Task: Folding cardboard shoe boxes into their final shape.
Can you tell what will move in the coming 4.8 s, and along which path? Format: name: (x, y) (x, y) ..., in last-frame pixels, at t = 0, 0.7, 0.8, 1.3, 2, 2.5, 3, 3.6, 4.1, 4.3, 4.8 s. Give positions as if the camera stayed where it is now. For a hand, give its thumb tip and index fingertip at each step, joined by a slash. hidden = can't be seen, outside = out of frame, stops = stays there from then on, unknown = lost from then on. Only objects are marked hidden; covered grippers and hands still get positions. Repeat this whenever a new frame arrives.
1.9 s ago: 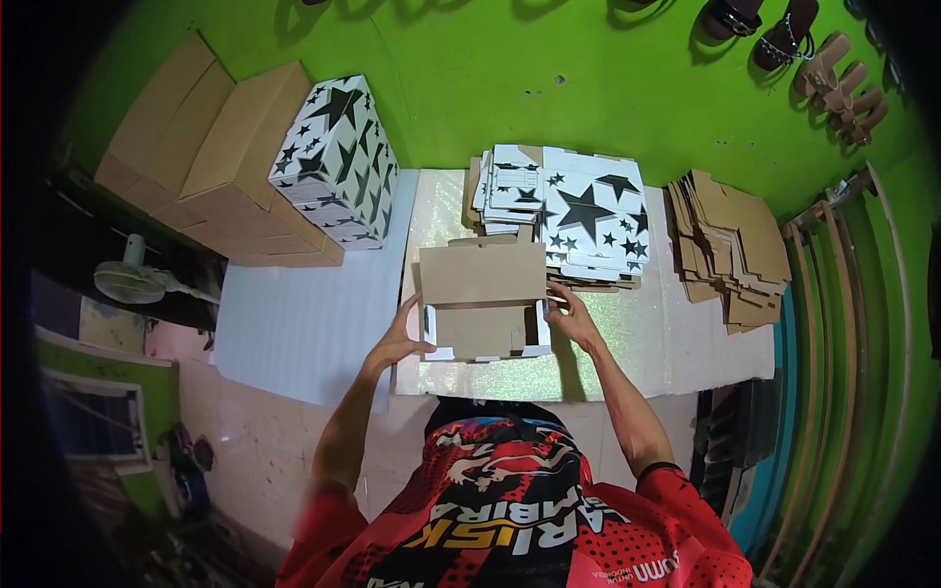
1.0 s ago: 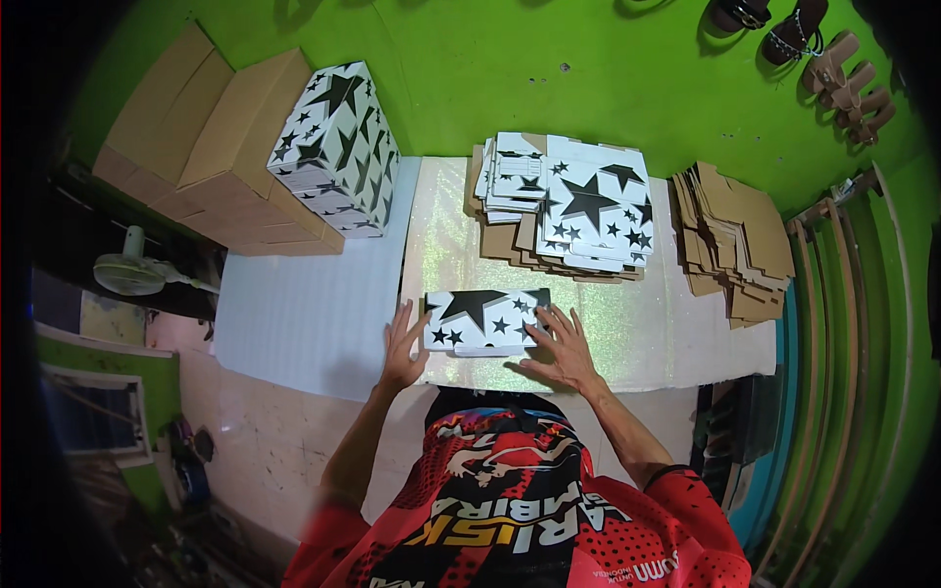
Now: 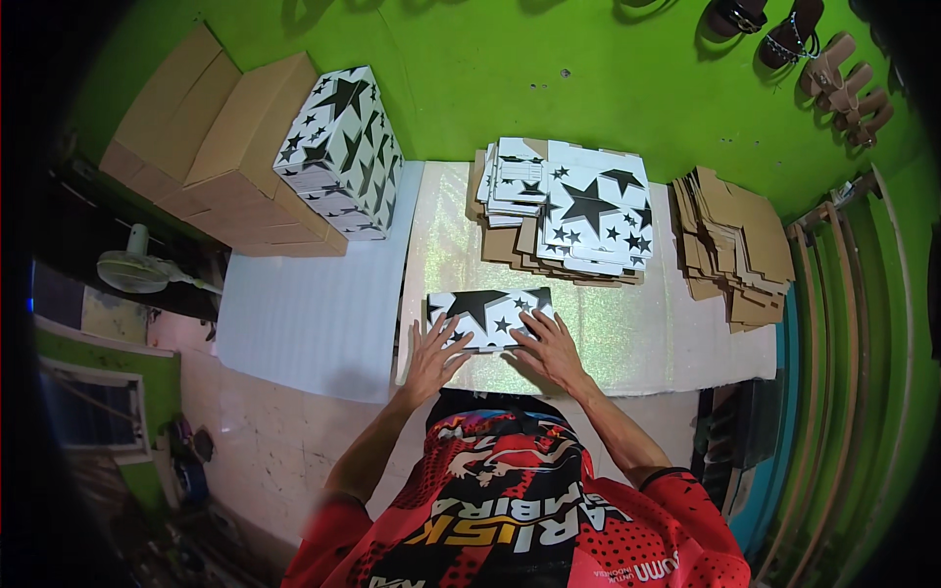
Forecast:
white shoe box with black stars: (488, 319) (489, 318) (490, 318) (474, 316) (462, 314) (457, 290) (358, 122) (309, 94) (312, 90) (317, 84) (311, 96)
left hand: (467, 358)/(470, 333) (483, 357)/(480, 334) (483, 353)/(480, 332) (455, 336)/(438, 309) (462, 342)/(434, 313) (453, 357)/(455, 335) (347, 217)/(344, 187) (282, 164)/(275, 121) (285, 157)/(281, 116) (289, 159)/(278, 115) (387, 219)/(386, 175)
right hand: (516, 354)/(513, 330) (499, 352)/(500, 342) (496, 353)/(499, 339) (507, 357)/(517, 328) (483, 387)/(474, 339) (496, 355)/(472, 334) (406, 215)/(363, 185) (329, 145)/(312, 116) (326, 143)/(312, 116) (319, 148)/(311, 112) (446, 207)/(468, 175)

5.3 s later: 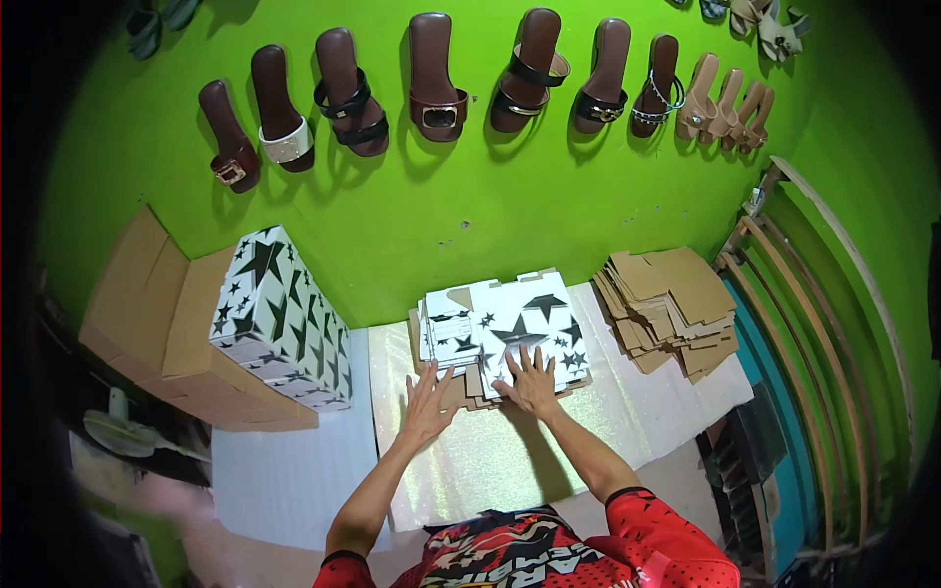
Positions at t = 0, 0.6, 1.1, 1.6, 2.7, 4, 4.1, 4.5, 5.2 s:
white shoe box with black stars: (510, 332) (514, 363) (509, 367) (496, 411) (447, 483) (454, 475) (451, 475) (462, 469) (462, 480)
left hand: (458, 408)/(451, 367) (467, 409)/(455, 369) (458, 394)/(432, 363) (436, 407)/(432, 398) (399, 447)/(394, 445) (395, 452)/(370, 432) (385, 454)/(376, 443) (382, 456)/(376, 444) (426, 446)/(414, 451)
right hand: (494, 384)/(508, 353) (506, 384)/(509, 344) (509, 374)/(497, 322) (501, 406)/(495, 396) (465, 488)/(458, 480) (461, 468)/(467, 446) (477, 453)/(483, 434) (508, 436)/(518, 430) (487, 436)/(490, 427)

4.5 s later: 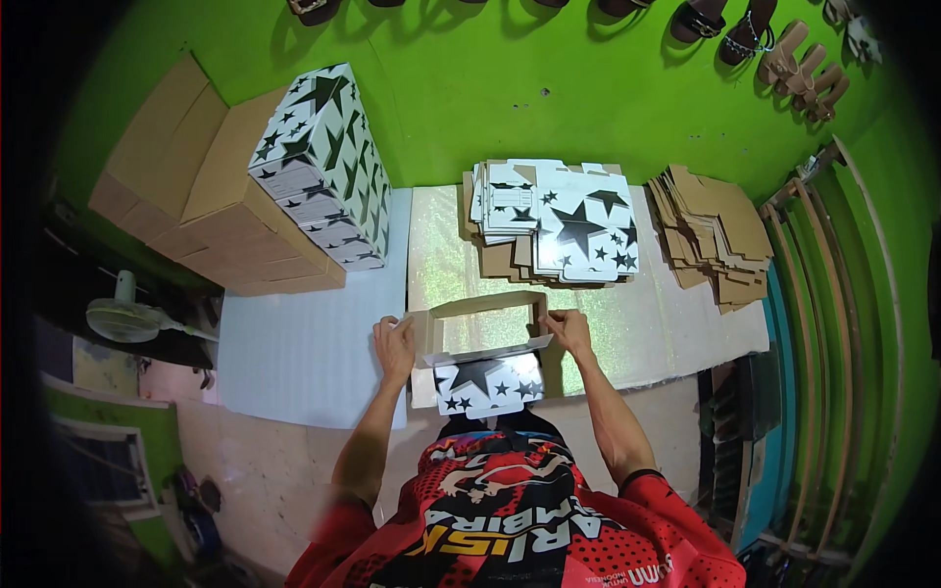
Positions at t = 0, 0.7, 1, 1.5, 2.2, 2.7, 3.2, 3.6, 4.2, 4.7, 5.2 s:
left hand: (403, 325)/(399, 311) (452, 317)/(437, 323) (447, 315)/(433, 308) (457, 332)/(453, 315) (480, 380)/(478, 334) (462, 400)/(446, 378) (412, 387)/(396, 358) (432, 392)/(420, 362) (442, 353)/(389, 336) (437, 360)/(409, 339) (461, 367)/(451, 336)
right hand: (537, 317)/(545, 314) (519, 312)/(520, 305) (508, 313)/(514, 291) (520, 331)/(518, 311) (508, 406)/(507, 370) (514, 390)/(526, 367) (577, 377)/(588, 349) (546, 382)/(552, 361) (541, 352)/(577, 342) (539, 353)/(566, 332) (528, 360)/(532, 333)

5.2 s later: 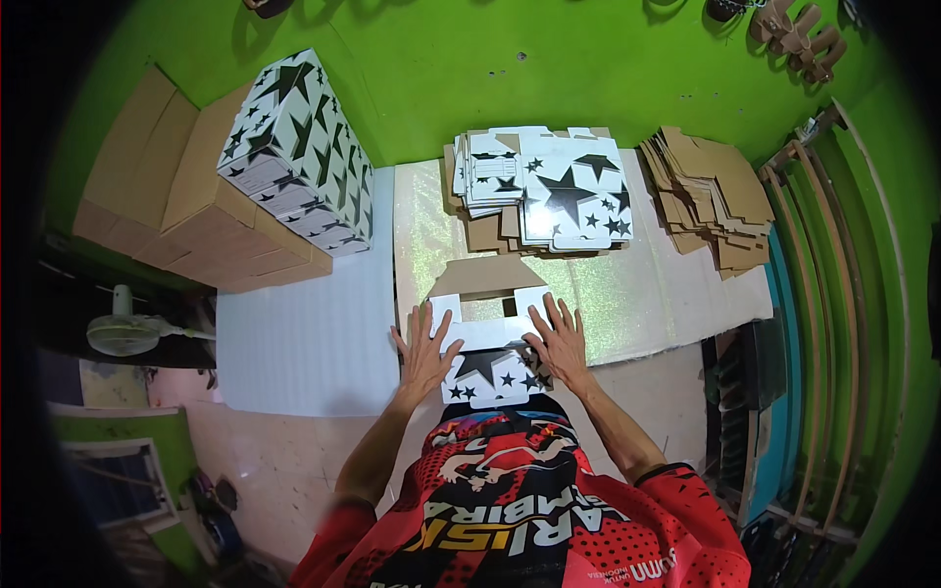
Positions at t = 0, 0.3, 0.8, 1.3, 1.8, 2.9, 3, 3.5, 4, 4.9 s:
left hand: (459, 344)/(448, 312) (460, 331)/(460, 313) (476, 335)/(474, 323) (448, 320)/(434, 292) (456, 318)/(421, 289) (446, 307)/(439, 289) (449, 310)/(438, 286) (481, 328)/(471, 293) (478, 327)/(470, 292) (490, 356)/(484, 319)
right hand: (528, 335)/(532, 307) (531, 318)/(534, 305) (527, 314)/(533, 306) (480, 348)/(486, 314) (480, 355)/(486, 320) (520, 296)/(527, 294) (518, 299)/(527, 290) (495, 317)/(502, 285) (496, 317)/(503, 286) (500, 305)/(504, 285)

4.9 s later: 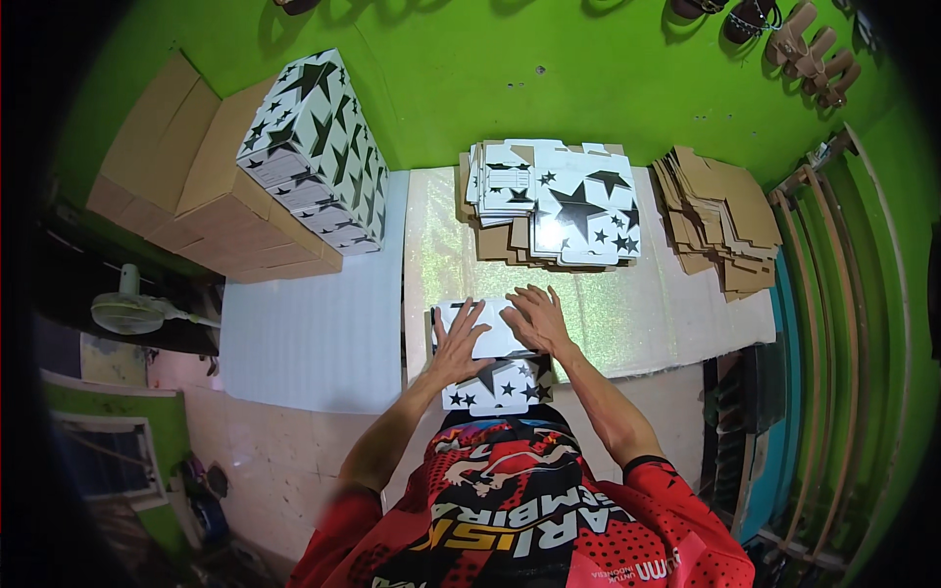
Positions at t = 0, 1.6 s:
white shoe box with black stars: (493, 340) (471, 319)
left hand: (492, 364)/(489, 327) (424, 384)/(405, 341)
right hand: (506, 314)/(511, 295) (538, 363)/(546, 316)

